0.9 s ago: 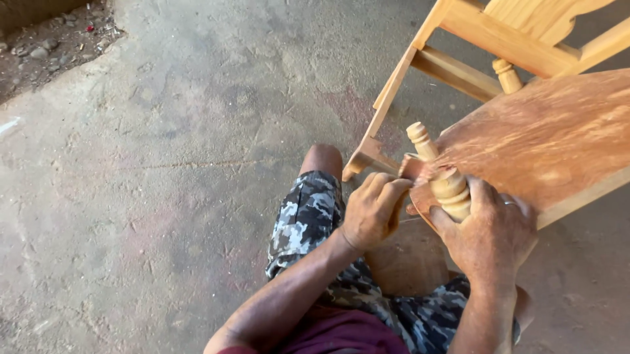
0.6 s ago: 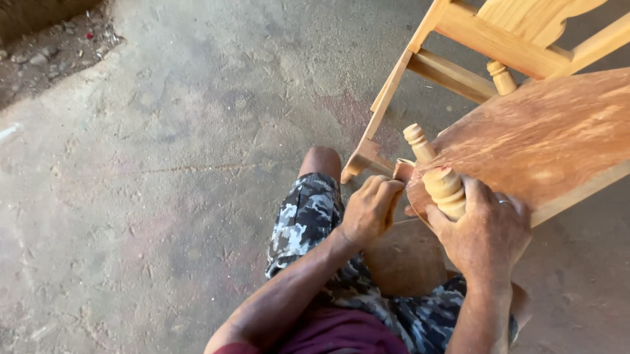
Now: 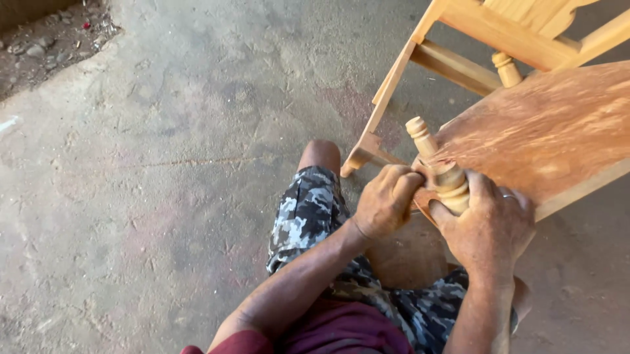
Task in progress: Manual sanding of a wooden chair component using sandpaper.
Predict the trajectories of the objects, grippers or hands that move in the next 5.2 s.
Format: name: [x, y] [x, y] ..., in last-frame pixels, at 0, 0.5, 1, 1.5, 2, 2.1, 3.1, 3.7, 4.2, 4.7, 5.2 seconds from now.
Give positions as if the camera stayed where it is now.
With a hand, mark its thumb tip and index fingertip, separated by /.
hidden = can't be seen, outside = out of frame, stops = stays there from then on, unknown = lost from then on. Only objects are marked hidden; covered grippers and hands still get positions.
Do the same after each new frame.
curved wooden panel with turned legs: [546, 138] [557, 127] [558, 130] [570, 125] [566, 128] [571, 128] [575, 135] [549, 135] [531, 136] [532, 127] [535, 136]
folded piece of sandpaper: [423, 173] [423, 164] [471, 157] [465, 161] [470, 147] [476, 138] hidden [423, 161] [425, 163] [415, 156] [417, 177]
left hand: [411, 192]/[419, 177] [414, 189]/[421, 176] [438, 188]/[451, 170] [438, 202]/[449, 174] [455, 181]/[452, 168] [475, 165]/[467, 155] [496, 162]/[487, 164] [426, 169]/[421, 173] [416, 163]/[415, 173] [416, 161]/[420, 175] [420, 180]/[419, 192]
right hand: [432, 200]/[461, 182] [428, 198]/[464, 175] [438, 200]/[466, 189] [445, 197]/[470, 182] [438, 195]/[467, 188] [440, 195]/[466, 185] [427, 190]/[465, 176] [431, 199]/[464, 174] [427, 197]/[464, 179] [431, 188]/[461, 175] [428, 198]/[461, 179]

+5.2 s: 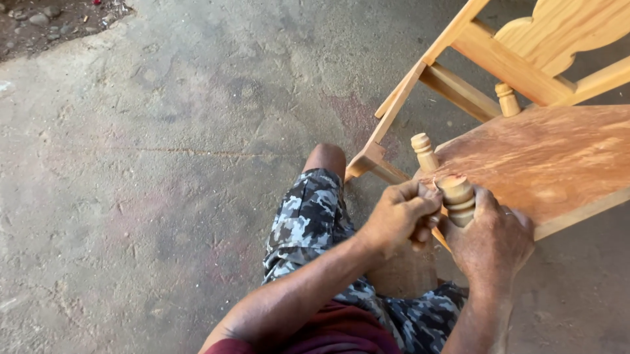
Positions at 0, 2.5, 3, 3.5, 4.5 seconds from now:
curved wooden panel with turned legs: [546, 162] [614, 197] [618, 190] [586, 175] [566, 175]
folded piece of sandpaper: [431, 189] [464, 159] [490, 163] [504, 150] [520, 116]
left hand: [434, 192]/[432, 204] [456, 164]/[470, 163] [475, 169]/[484, 171] [494, 150]/[506, 153] [510, 130]/[510, 136]

